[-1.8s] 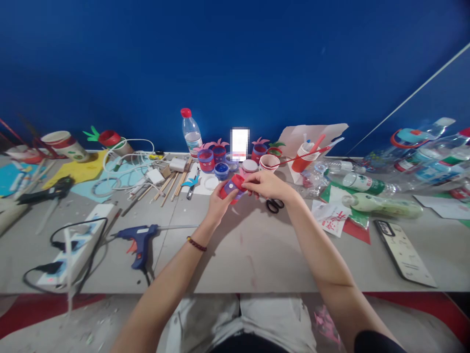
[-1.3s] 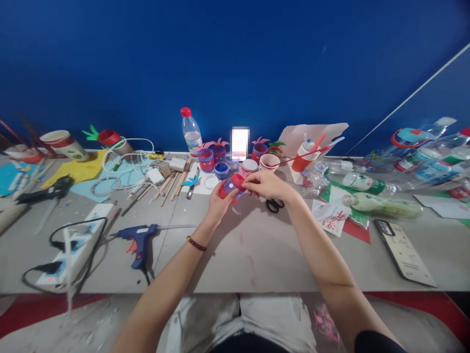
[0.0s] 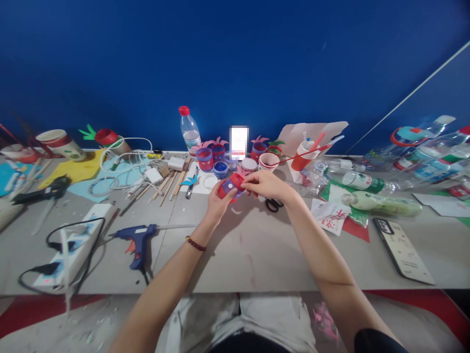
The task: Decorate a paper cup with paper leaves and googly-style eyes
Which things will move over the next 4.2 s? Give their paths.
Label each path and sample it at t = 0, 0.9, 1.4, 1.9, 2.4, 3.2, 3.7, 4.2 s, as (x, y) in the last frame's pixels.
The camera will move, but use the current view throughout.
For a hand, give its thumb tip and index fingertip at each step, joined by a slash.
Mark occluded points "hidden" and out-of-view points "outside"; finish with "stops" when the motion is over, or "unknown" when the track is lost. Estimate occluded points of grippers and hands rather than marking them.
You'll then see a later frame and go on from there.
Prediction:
left hand: (237, 188)/(229, 181) (237, 188)/(229, 181) (239, 192)/(229, 179) (238, 192)/(229, 179) (238, 192)/(229, 179) (240, 192)/(233, 180) stops
right hand: (242, 186)/(242, 193) (242, 186)/(243, 193) (243, 194)/(243, 195) (244, 195)/(245, 196) (242, 197)/(244, 196) (246, 194)/(246, 199) (244, 188)/(242, 192) (239, 191)/(239, 191)

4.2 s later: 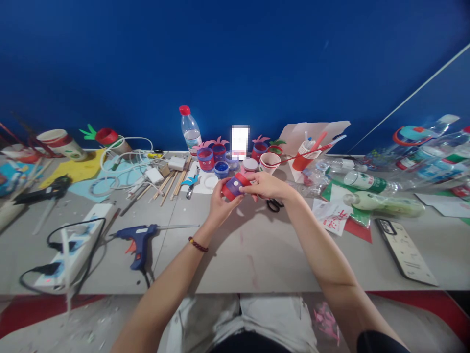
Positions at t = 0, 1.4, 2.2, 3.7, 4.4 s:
red and purple decorated paper cup: (234, 186) (243, 193) (240, 198) stops
left hand: (243, 195)/(232, 180) (235, 187)/(234, 181) (246, 194)/(243, 186) (243, 193)/(241, 186) (237, 188)/(243, 187)
right hand: (240, 191)/(241, 191) (248, 197)/(251, 197) (248, 202)/(248, 203) (246, 200)/(246, 201) (245, 199)/(244, 198)

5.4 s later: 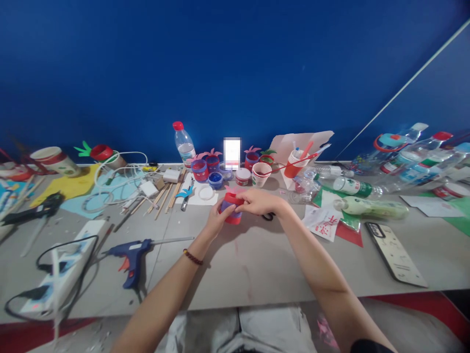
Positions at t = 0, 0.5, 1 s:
right hand: (235, 210)/(246, 208) (234, 207)/(237, 210) (235, 207)/(238, 208)

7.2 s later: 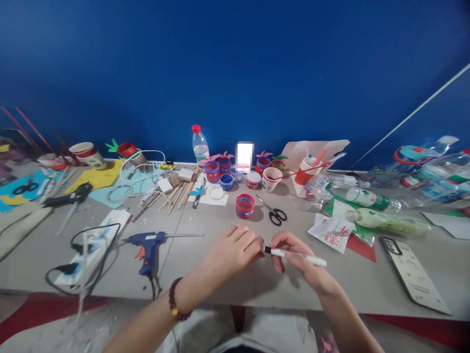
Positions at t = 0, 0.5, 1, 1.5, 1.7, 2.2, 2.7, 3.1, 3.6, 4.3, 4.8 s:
white marker pen: (294, 256) (282, 308) (280, 322) (325, 258) (292, 223) (279, 218) (271, 220) (271, 219) (280, 216) (279, 218) (277, 215)
left hand: (258, 248)/(261, 244) (236, 283)/(237, 286) (219, 291)/(217, 291) (213, 228)/(215, 234) (224, 207)/(226, 206) (230, 211)/(231, 200) (252, 222)/(242, 200) (249, 218)/(243, 200) (242, 205)/(243, 199) (243, 205)/(242, 202) (246, 207)/(245, 203)
right hand: (287, 247)/(274, 245) (266, 311)/(274, 313) (299, 327)/(300, 333) (315, 247)/(311, 264) (286, 215)/(281, 233) (275, 207)/(269, 223) (264, 212)/(258, 222) (264, 211)/(258, 224) (273, 210)/(267, 221) (271, 212)/(269, 213) (268, 211)/(269, 211)

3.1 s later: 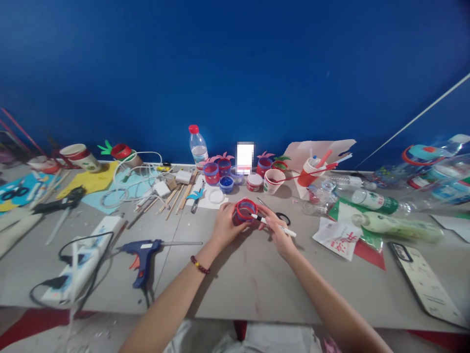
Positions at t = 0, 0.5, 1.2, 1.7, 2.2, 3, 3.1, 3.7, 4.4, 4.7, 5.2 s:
white marker pen: (274, 226) (283, 222) (282, 225) (281, 221) (279, 223) (277, 224) (277, 224) (281, 223) (276, 224) (275, 225) (281, 223)
left hand: (250, 223)/(244, 204) (243, 210)/(243, 203) (244, 210)/(243, 206) (247, 213)/(246, 208) (247, 213)/(248, 208) (247, 213)/(248, 209) (247, 213)/(248, 209) (250, 217)/(247, 209) stops
right hand: (267, 217)/(260, 231) (277, 216)/(270, 228) (274, 218)/(272, 218) (270, 217)/(271, 217) (268, 219)/(270, 219) (266, 219)/(269, 220) (266, 219)/(268, 220) (271, 219)/(272, 219) (264, 220)/(266, 221) (263, 221)/(266, 222) (270, 219)/(271, 220)

